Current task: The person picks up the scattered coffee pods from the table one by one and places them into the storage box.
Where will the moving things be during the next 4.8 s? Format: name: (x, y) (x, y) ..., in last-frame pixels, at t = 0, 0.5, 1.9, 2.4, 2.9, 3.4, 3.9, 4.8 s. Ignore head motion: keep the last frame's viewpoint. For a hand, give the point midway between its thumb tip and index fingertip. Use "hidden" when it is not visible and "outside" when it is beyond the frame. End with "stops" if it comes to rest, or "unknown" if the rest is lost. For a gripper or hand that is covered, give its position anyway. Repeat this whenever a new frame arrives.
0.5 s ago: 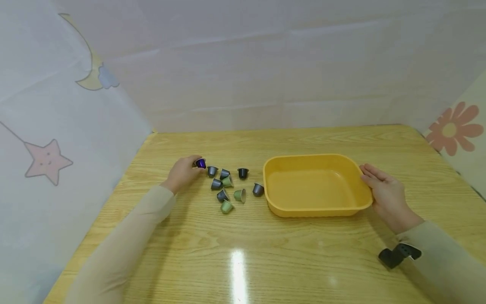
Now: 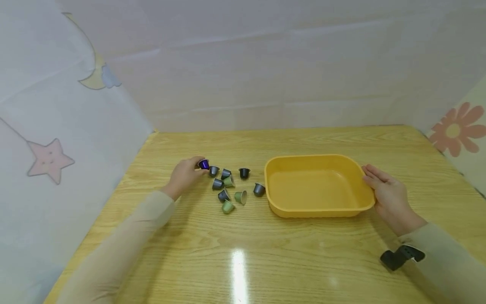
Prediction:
purple coffee pod: (204, 165) (214, 166) (244, 174) (254, 179) (266, 182) (278, 187) (280, 202) (280, 202)
left hand: (210, 165) (221, 167) (252, 175) (263, 179) (274, 183) (286, 187) (285, 188) (264, 187)

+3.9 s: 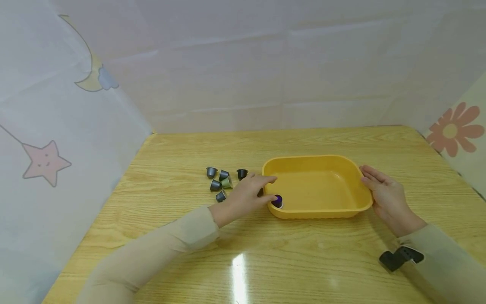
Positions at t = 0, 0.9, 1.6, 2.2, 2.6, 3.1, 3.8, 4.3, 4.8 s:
metallic gray coffee pod: (260, 193) (260, 193) (260, 193) (257, 191) (257, 191) (250, 184) (253, 171) (262, 169) (270, 170)
left hand: (282, 189) (261, 188) (263, 189) (265, 191) (265, 192) (257, 186) (259, 171) (269, 170) (277, 171)

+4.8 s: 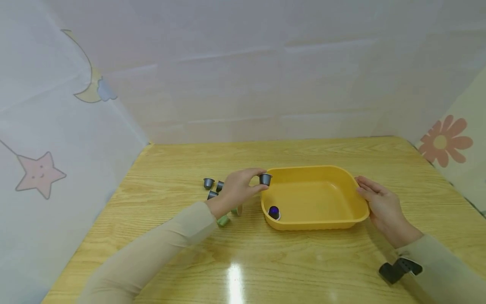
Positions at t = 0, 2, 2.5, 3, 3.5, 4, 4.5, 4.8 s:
metallic gray coffee pod: (265, 179) (280, 196) stops
left hand: (272, 181) (286, 182) (270, 181) (256, 180) (249, 182) stops

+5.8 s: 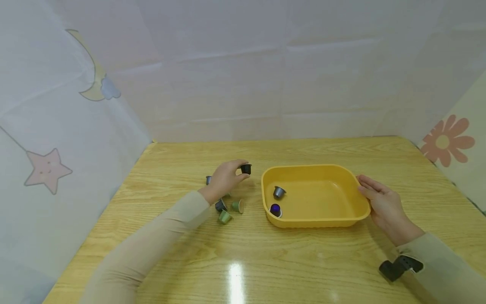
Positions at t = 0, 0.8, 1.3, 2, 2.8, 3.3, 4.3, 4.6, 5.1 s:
black coffee pod: (246, 169) (270, 172) (281, 177) (292, 180) (305, 184) (302, 215) stops
left hand: (254, 170) (278, 173) (290, 179) (301, 182) (314, 185) (304, 181) (270, 182) (264, 183) (256, 188)

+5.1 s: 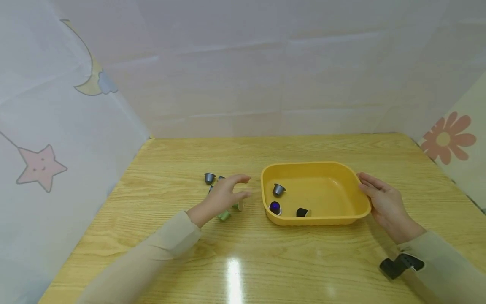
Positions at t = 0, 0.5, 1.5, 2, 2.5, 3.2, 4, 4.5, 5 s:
light green coffee pod: (238, 205) (238, 204) (238, 200) (240, 198) (244, 187) (264, 180) (281, 182) (289, 183) (291, 190)
left hand: (256, 186) (253, 193) (251, 201) (252, 199) (257, 187) (275, 179) (294, 183) (301, 184) (304, 184)

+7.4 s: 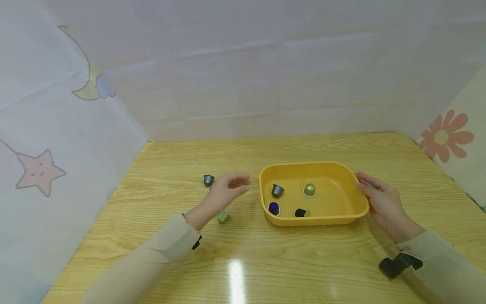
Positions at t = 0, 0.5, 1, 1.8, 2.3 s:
left hand: (255, 183) (242, 189) (230, 193) (223, 199) (223, 202)

